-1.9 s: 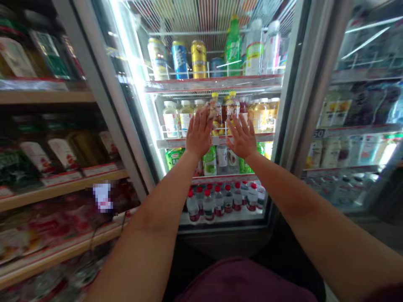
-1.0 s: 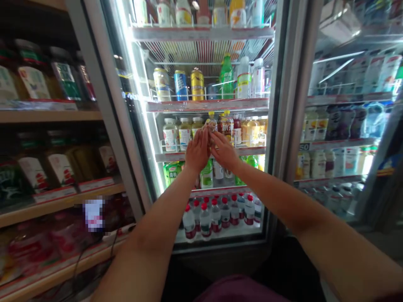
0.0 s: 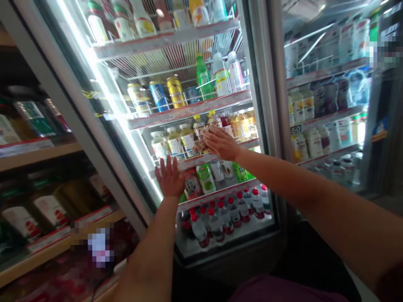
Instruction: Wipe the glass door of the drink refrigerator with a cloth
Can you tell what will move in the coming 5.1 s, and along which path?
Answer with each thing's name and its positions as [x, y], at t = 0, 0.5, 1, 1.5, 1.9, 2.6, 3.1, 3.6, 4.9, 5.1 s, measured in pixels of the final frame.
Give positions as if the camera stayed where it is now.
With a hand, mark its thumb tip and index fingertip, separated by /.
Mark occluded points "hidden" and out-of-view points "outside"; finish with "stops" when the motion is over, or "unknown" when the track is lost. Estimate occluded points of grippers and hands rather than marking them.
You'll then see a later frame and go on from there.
beige patterned cloth: [205, 138] [209, 131] [216, 121] [223, 117] [212, 132] [212, 134] [211, 134] [213, 132] [214, 132] [218, 127]
left hand: [183, 170]/[176, 156] [188, 148]/[183, 133] [187, 149]/[182, 135] [188, 150]/[183, 134] [189, 147]/[180, 134] [190, 150]/[183, 134] stops
right hand: [207, 147]/[201, 146] [209, 142]/[202, 137] [218, 129]/[202, 118] [221, 128]/[215, 115] [214, 146]/[208, 140] [215, 150]/[204, 139] [214, 151]/[203, 142] [213, 150]/[203, 139] [215, 150]/[204, 137] [217, 143]/[209, 131]

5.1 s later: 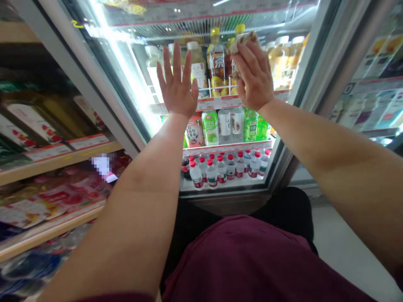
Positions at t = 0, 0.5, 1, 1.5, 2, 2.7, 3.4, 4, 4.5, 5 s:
beige patterned cloth: [246, 49] [243, 52] [235, 62] [249, 16] [248, 22] [250, 30] [250, 34] [239, 46] [243, 47] [246, 44]
left hand: [199, 80]/[190, 51] [201, 81]/[190, 51] [198, 82]/[191, 52] [197, 83]/[188, 55] [183, 43]/[159, 13] [184, 49]/[161, 16] [186, 47]/[163, 18] [186, 49]/[161, 17] [187, 50]/[162, 16] [189, 50]/[166, 16]
right hand: [239, 76]/[229, 56] [235, 86]/[226, 60] [232, 90]/[220, 70] [239, 52]/[229, 22] [240, 60]/[229, 26] [238, 63]/[232, 34] [238, 68]/[231, 35] [235, 77]/[221, 52] [236, 78]/[224, 47] [236, 74]/[227, 46]

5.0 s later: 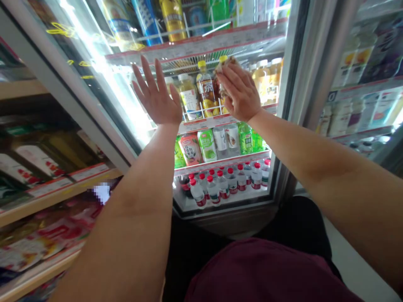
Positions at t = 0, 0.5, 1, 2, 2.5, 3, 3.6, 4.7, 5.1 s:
beige patterned cloth: [229, 72] [229, 71] [226, 74] [215, 62] [216, 62] [214, 72] [217, 69] [219, 71] [222, 69]
right hand: [224, 98]/[213, 75] [225, 94]/[213, 75] [224, 95]/[212, 78] [214, 91]/[198, 71] [214, 89]/[200, 73] [215, 99]/[199, 82] [217, 94]/[201, 80] [219, 94]/[203, 77] [221, 94]/[204, 75]

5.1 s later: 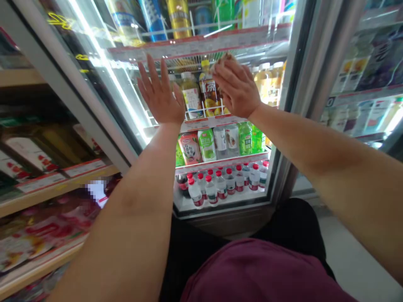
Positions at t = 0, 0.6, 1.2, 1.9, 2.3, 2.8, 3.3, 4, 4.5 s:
beige patterned cloth: [226, 70] [225, 71] [219, 78] [218, 80] [223, 75] [228, 72] [225, 73] [226, 72] [231, 68]
right hand: [224, 94]/[208, 75] [222, 95]/[207, 79] [220, 100]/[206, 83] [218, 103]/[204, 89] [221, 99]/[206, 83] [223, 95]/[208, 77] [220, 97]/[207, 82] [222, 95]/[210, 78] [227, 90]/[215, 73]

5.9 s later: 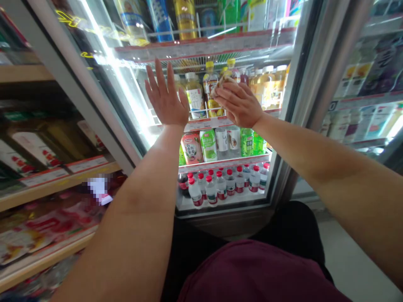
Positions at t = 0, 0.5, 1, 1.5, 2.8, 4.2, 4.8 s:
beige patterned cloth: [224, 88] [226, 88] [228, 85] [231, 83] [221, 76] [234, 63] [243, 60]
right hand: [223, 111]/[209, 98] [223, 111]/[211, 97] [226, 108]/[212, 93] [225, 105]/[215, 89] [223, 97]/[207, 84] [228, 85]/[217, 64] [229, 82]/[222, 60]

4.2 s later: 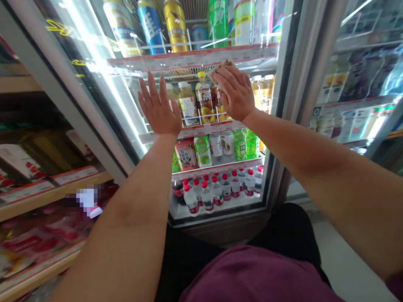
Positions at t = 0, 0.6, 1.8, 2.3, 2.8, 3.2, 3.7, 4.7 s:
beige patterned cloth: [224, 75] [232, 72] [198, 78] [184, 92] [177, 85] [166, 73] [171, 72] [167, 75]
left hand: [177, 99]/[161, 79] [179, 98]/[161, 79] [213, 96]/[209, 71] [191, 104]/[196, 84] [193, 94]/[189, 80] [182, 79]/[172, 64] [176, 79]/[175, 72] [183, 90]/[171, 66]
right hand: [219, 94]/[207, 76] [220, 92]/[213, 72] [205, 82]/[195, 57] [236, 93]/[228, 70] [239, 96]/[228, 71] [239, 96]/[229, 72] [240, 97]/[230, 73] [240, 99]/[232, 75]

